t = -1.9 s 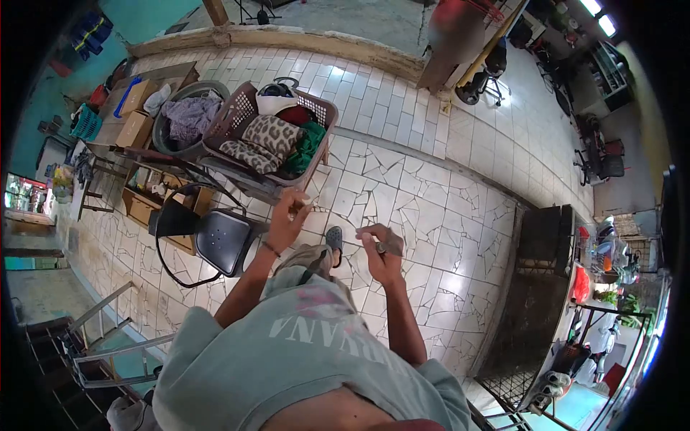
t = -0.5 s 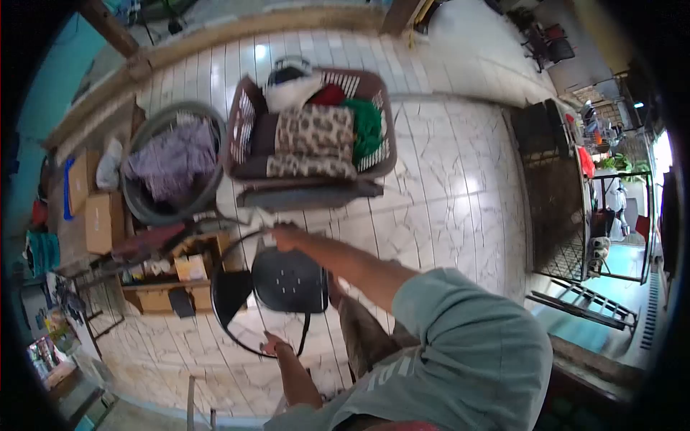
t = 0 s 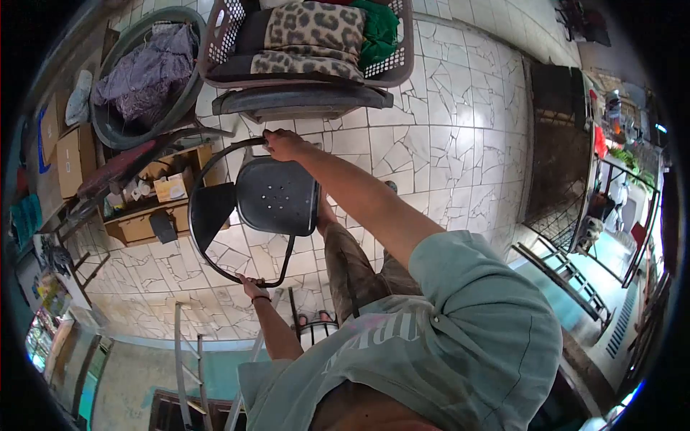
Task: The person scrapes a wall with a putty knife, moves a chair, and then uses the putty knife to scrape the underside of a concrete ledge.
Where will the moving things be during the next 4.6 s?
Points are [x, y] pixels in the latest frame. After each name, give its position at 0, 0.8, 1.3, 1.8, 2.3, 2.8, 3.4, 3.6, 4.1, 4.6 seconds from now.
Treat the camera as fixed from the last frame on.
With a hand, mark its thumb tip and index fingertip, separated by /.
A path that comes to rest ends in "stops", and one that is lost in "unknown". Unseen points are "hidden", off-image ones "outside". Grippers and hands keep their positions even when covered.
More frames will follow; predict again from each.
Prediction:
black metal armchair: [265, 200] [429, 242] [535, 276] [608, 333] [617, 338] [615, 335] [615, 322] [615, 320] [614, 320] [610, 316]
putty knife with yellow handle: hidden [476, 220] [523, 300] [571, 366] hidden hidden hidden hidden hidden hidden
left hand: [235, 274]/[250, 275] [305, 276]/[308, 284] [525, 227]/[511, 226] [627, 265]/[621, 265] [631, 288]/[626, 287] [630, 306]/[626, 304] [619, 300]/[616, 299] [617, 299]/[614, 299] stops
right hand: [269, 148]/[268, 138] [474, 219]/[476, 215] [519, 298]/[515, 300] [574, 353]/[575, 351] [593, 379]/[594, 380] [593, 380]/[593, 382] [590, 361]/[590, 363] [591, 357]/[591, 358] [590, 355]/[589, 355] [589, 351]/[589, 352]

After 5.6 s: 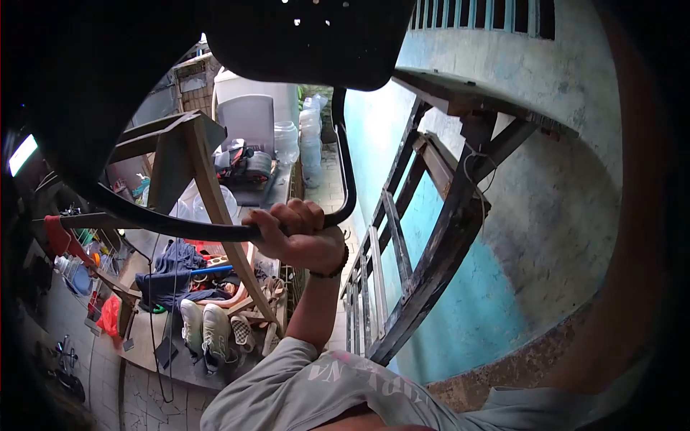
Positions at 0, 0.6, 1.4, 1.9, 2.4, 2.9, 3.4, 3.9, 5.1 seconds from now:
black metal armchair: [291, 38] [304, 35] [303, 64] [310, 96] [315, 114] [318, 126] [323, 157] [331, 175] [330, 200]
putty knife with yellow handle: hidden hidden hidden hidden hidden [339, 72] [339, 121] [340, 147] [328, 175]
left hand: [249, 212]/[257, 214] [259, 154]/[272, 167] [281, 120]/[287, 127] unknown
right hand: [543, 286]/[541, 276] [534, 272]/[533, 263] [492, 25]/[501, 23] unknown

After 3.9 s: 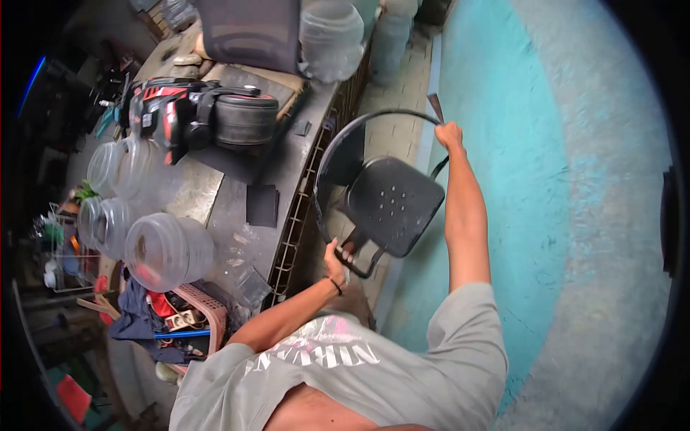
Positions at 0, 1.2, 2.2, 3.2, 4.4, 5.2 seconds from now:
black metal armchair: [386, 198] [379, 176] [382, 178] [623, 109] stops
putty knife with yellow handle: [438, 112] [396, 124] [562, 235] hidden hidden hidden
left hand: [332, 237]/[338, 250] [352, 208]/[356, 222] [341, 171]/[332, 173] unknown
right hand: [440, 128]/[444, 129] [404, 135]/[407, 131] [544, 240]/[550, 243] unknown

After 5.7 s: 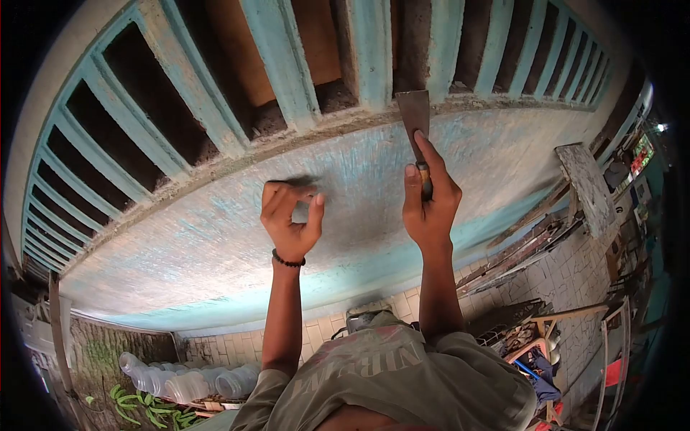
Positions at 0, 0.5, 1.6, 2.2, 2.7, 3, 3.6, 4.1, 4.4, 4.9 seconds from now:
putty knife with yellow handle: [418, 142] [398, 147] [396, 156] [399, 157] [397, 154] [398, 155] [402, 149] [401, 150] [402, 146] [402, 133]
left hand: [319, 192]/[314, 194] [390, 158]/[399, 157] [388, 137]/[414, 147] [387, 133]/[413, 140] [388, 132]/[412, 142] [389, 131]/[413, 140] [392, 127]/[414, 139] [392, 126]/[415, 136] [392, 120]/[416, 130] [392, 110]/[416, 124]
right hand: [411, 170]/[420, 139] [398, 176]/[401, 144] [399, 153]/[393, 162] [399, 151]/[394, 162] [399, 151]/[395, 165] [400, 151]/[396, 165] [404, 147]/[396, 157] [403, 145]/[397, 158] [405, 140]/[396, 152] [406, 130]/[396, 142]

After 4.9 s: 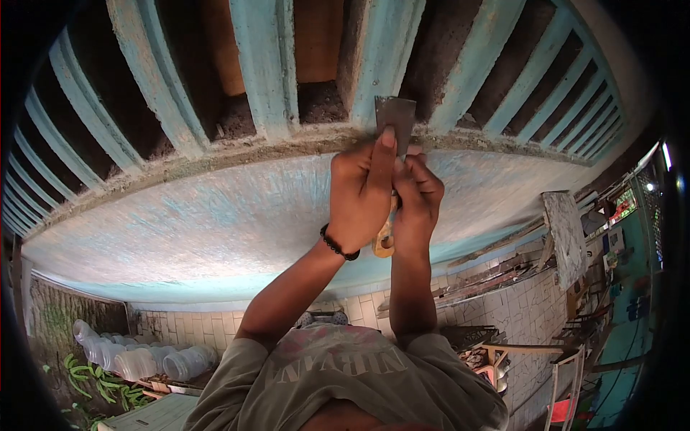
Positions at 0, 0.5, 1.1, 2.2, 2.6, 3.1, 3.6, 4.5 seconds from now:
putty knife with yellow handle: [392, 166] [391, 175] [390, 163] [395, 148] [401, 138] [398, 150] [403, 141] [406, 139]
left hand: [388, 138]/[411, 157] [387, 141]/[410, 165] [387, 130]/[410, 153] [390, 117]/[406, 147] [400, 101]/[411, 148] [398, 112]/[408, 157] [401, 106]/[422, 136] [402, 99]/[427, 131]
right hand: [398, 164]/[383, 175] [396, 166]/[382, 176] [397, 157]/[381, 165] [401, 142]/[386, 150] [406, 135]/[389, 141] [405, 140]/[389, 148] [411, 134]/[394, 138] [412, 130]/[395, 143]

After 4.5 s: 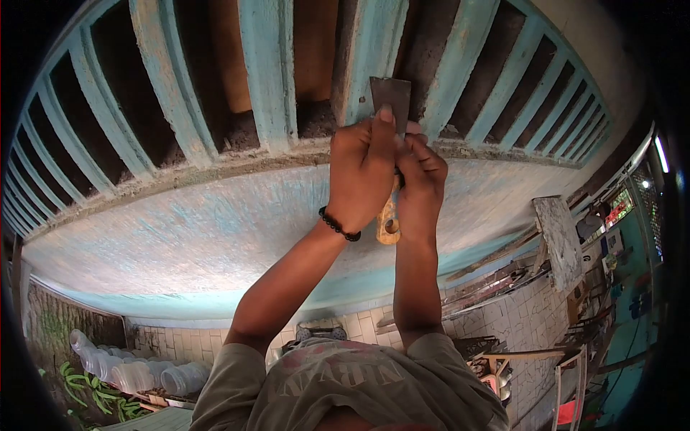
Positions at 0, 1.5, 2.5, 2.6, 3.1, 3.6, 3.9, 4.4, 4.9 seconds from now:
putty knife with yellow handle: [390, 149] [392, 133] [396, 124] [397, 116] [404, 101] [406, 94] [407, 91] [413, 75] [415, 61]
left hand: [385, 113]/[409, 141] [392, 89]/[417, 113] [393, 75]/[418, 112] [395, 69]/[421, 105] [400, 51]/[429, 81] [404, 40]/[431, 72] [406, 38]/[430, 69] [410, 20]/[435, 50] [411, 2]/[436, 31]
right hand: [395, 140]/[381, 152] [402, 114]/[383, 118] [407, 104]/[388, 108] [408, 100]/[389, 104] [415, 80]/[392, 80] [414, 73]/[393, 73] [416, 68]/[394, 70] [423, 49]/[398, 50] [427, 33]/[400, 33]

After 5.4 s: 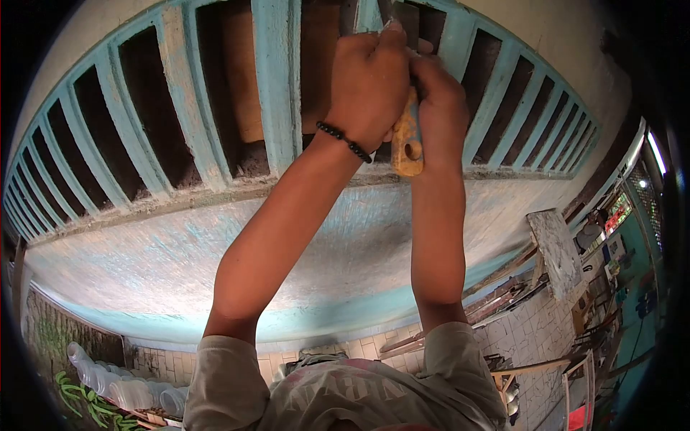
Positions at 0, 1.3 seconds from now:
putty knife with yellow handle: [404, 84] [392, 95]
left hand: [394, 26]/[420, 58] [389, 42]/[412, 60]
right hand: [413, 56]/[388, 56] [401, 65]/[381, 69]

